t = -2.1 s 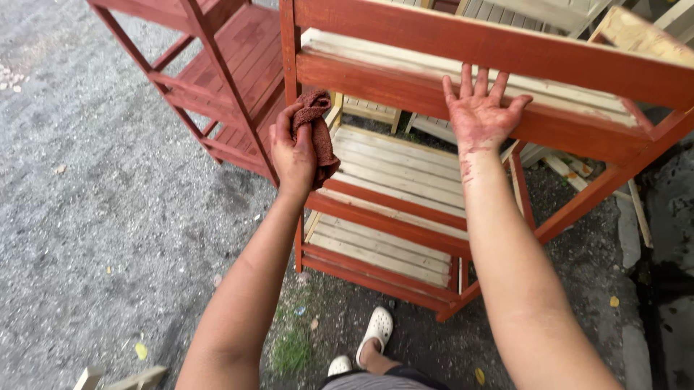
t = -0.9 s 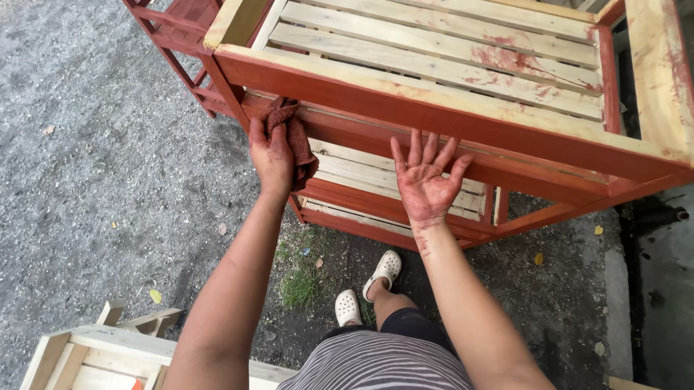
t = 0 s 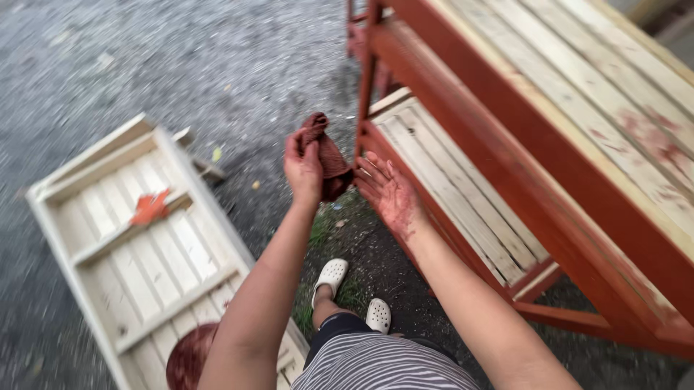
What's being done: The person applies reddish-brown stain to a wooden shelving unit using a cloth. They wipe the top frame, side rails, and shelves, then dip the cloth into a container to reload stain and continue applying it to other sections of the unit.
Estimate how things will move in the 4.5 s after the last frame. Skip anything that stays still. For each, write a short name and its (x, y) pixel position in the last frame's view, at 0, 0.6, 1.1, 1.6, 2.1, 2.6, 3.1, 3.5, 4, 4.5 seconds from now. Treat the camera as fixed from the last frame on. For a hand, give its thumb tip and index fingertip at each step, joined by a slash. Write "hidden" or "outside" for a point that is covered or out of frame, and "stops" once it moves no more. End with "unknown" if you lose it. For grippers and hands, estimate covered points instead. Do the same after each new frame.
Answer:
reddish-brown stained cloth: (329, 160) (228, 305) (232, 353) hidden hidden hidden hidden hidden hidden hidden
partly stained wooden shelving unit: (531, 173) (531, 173) (531, 173) (531, 173) (531, 173) (531, 173) (531, 173) (538, 129) (540, 126) (513, 100)
left hand: (314, 137)/(309, 125) (207, 298)/(197, 295) (201, 350)/(200, 354) (212, 302)/(209, 305) (325, 166)/(328, 166) (414, 73)/(443, 76) (382, 109)/(397, 123) (457, 93)/(467, 104) (433, 95)/(443, 104) (395, 121)/(407, 126)
right hand: (390, 162)/(369, 155) (241, 296)/(232, 296) (228, 348)/(228, 338) (249, 289)/(243, 287) (397, 164)/(372, 154) (520, 166)/(502, 131) (472, 204)/(455, 188) (573, 236)/(570, 217) (561, 244)/(556, 223) (585, 203)/(573, 180)

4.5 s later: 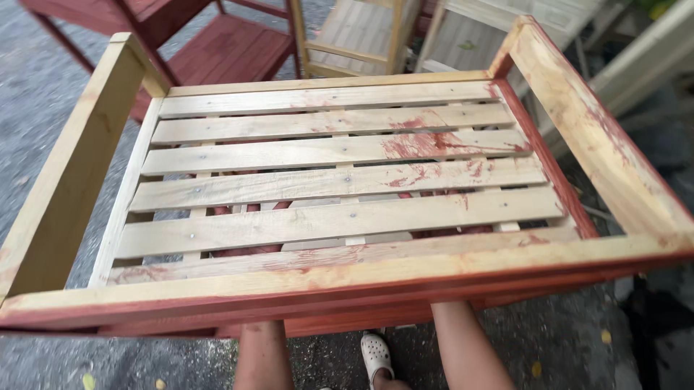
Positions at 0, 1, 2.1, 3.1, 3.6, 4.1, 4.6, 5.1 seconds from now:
partly stained wooden shelving unit: (342, 184) (318, 209) (333, 215) (333, 215) (330, 222) (360, 199) (373, 192) (388, 159)
left hand: (249, 255)/(267, 248) (278, 277)/(293, 260) outside (127, 328)/(190, 290) (213, 294)/(237, 271) (349, 195)/(326, 227) (359, 153)/(349, 163) (360, 75)/(356, 69)
right hand: (464, 230)/(441, 211) (421, 160)/(386, 152) (336, 347)/(329, 349) outside outside (412, 260)/(391, 228) (447, 187)/(436, 163) (477, 102)/(452, 104)

